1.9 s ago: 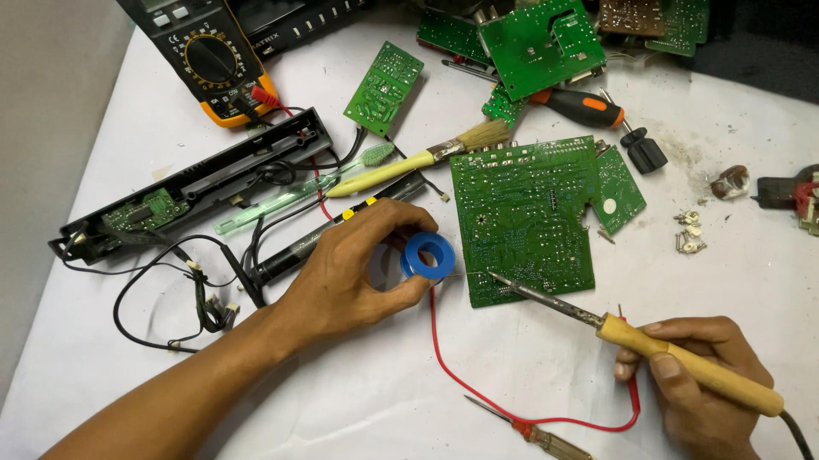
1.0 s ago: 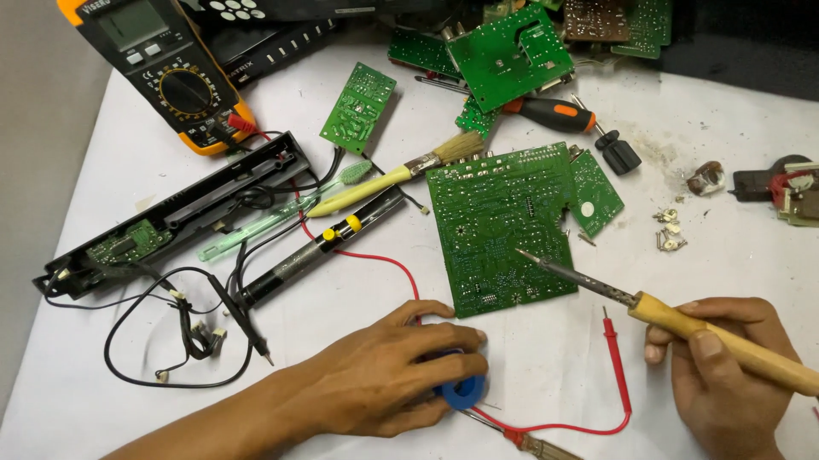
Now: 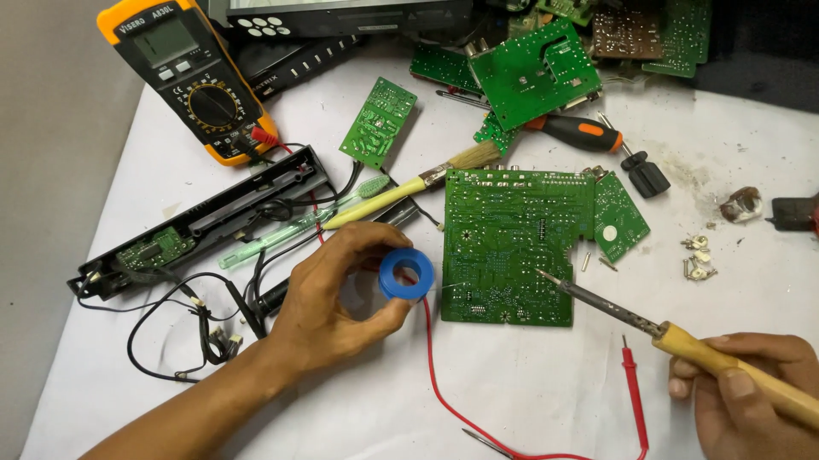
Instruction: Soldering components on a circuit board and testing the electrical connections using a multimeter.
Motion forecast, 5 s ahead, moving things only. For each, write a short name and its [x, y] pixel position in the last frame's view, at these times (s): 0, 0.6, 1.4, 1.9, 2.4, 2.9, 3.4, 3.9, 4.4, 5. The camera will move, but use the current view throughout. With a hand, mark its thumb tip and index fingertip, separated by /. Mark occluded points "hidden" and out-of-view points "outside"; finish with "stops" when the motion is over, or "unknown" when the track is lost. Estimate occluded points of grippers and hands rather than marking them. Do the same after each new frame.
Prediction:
soldering iron with wooden handle: [691, 348] [772, 301] [765, 287] [760, 276] [736, 295] [731, 282] [714, 275] [813, 256] outside outside
blue solder wire spool: [406, 273] [389, 252] [394, 249] [400, 257] [401, 259] [416, 284] [418, 288] [421, 290] [460, 348] [476, 375]
left hand: [407, 295]/[402, 243] [403, 275]/[378, 222] [405, 272]/[382, 218] [406, 283]/[389, 225] [407, 281]/[399, 230] [415, 307]/[414, 242] [412, 312]/[416, 243] [418, 316]/[420, 248] [457, 371]/[474, 341] [458, 394]/[470, 385]
right hand: [732, 367]/[719, 349] [818, 332]/[788, 311] outside outside/[782, 278] [789, 319]/[776, 300] [768, 331]/[765, 283] [700, 327]/[710, 309] outside/[809, 279] outside outside

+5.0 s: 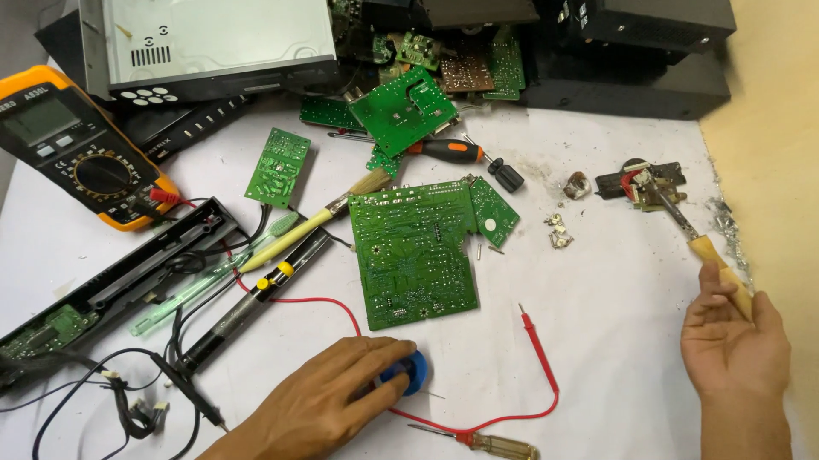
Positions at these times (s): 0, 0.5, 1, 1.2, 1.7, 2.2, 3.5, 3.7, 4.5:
soldering iron with wooden handle: [708, 254] hidden hidden hidden hidden [684, 255] stops
red multimeter probe: [539, 349] [539, 349] [539, 349] [539, 349] [539, 349] [539, 349] [530, 299] [506, 307] [503, 276]
black multimeter probe: [192, 391] [192, 391] [206, 400] [202, 404] [174, 401] [200, 365] [334, 253] [346, 278] [322, 269]
small clear tester screwdriver: [473, 440] [473, 440] [473, 440] [473, 440] [471, 439] [477, 451] [471, 456] [471, 456] hidden
left hand: [390, 391]/[400, 380] [349, 351]/[359, 348] [260, 326]/[232, 294] [258, 331]/[219, 313] [118, 386]/[163, 371] [156, 357]/[179, 340] [345, 252]/[340, 242] [358, 276]/[355, 266] [335, 268]/[331, 259]
right hand: [759, 297]/[719, 278] [658, 275]/[673, 332] [514, 345]/[494, 326] [480, 364]/[454, 337] [485, 434]/[486, 429] [490, 449]/[493, 418] [546, 303]/[530, 297] [514, 311]/[497, 305] [511, 272]/[501, 270]

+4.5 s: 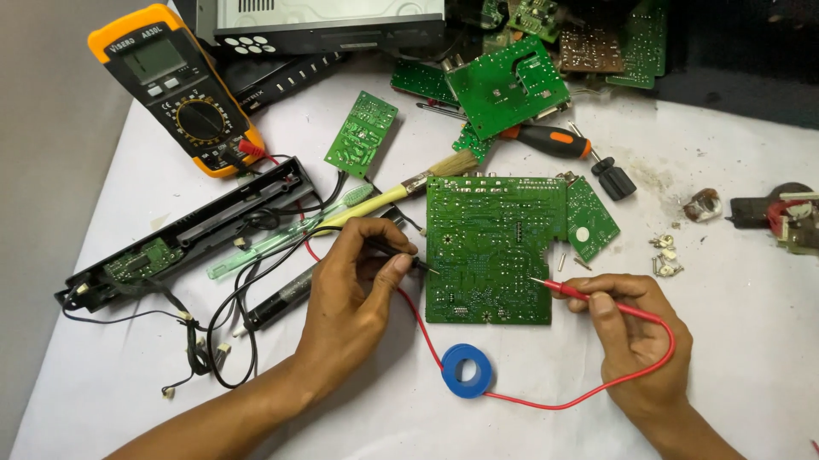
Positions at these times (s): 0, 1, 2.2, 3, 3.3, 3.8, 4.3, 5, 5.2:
red multimeter probe: [589, 298] [586, 294] [576, 285] stops
right hand: [601, 295]/[587, 289] [598, 294]/[588, 286] [577, 291]/[566, 270] [575, 290]/[563, 269] stops

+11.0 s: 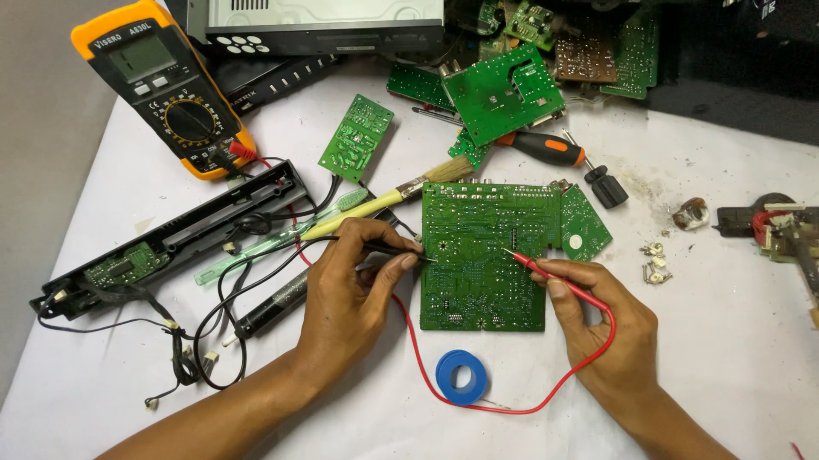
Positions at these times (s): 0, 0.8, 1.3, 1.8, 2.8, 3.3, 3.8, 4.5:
red multimeter probe: [557, 280] [550, 278] [548, 275] [547, 277] [547, 277] [548, 277] [547, 276] [539, 279]
right hand: [556, 282]/[544, 266] [546, 285]/[535, 263] [542, 284]/[533, 258] [543, 284]/[532, 261] [541, 284]/[531, 260] [542, 284]/[532, 261] [543, 284]/[532, 261] [534, 288]/[523, 262]

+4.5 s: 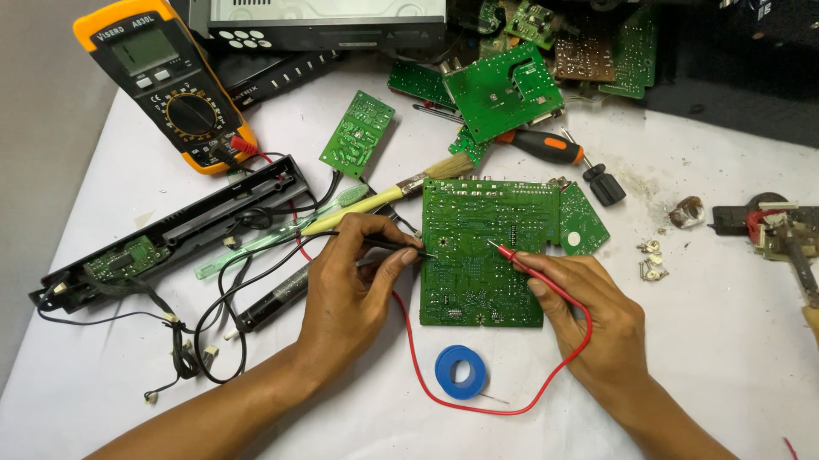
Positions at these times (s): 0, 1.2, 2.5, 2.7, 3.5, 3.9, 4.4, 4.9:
red multimeter probe: [537, 275] [552, 272] [574, 262] [576, 260] [575, 255] [576, 254] [575, 255] [568, 253]
right hand: [533, 284]/[522, 258] [552, 276]/[538, 256] [572, 265]/[557, 247] [574, 261]/[560, 244] [573, 260]/[558, 240] [577, 259]/[559, 240] [574, 260]/[559, 238] [568, 262]/[555, 239]

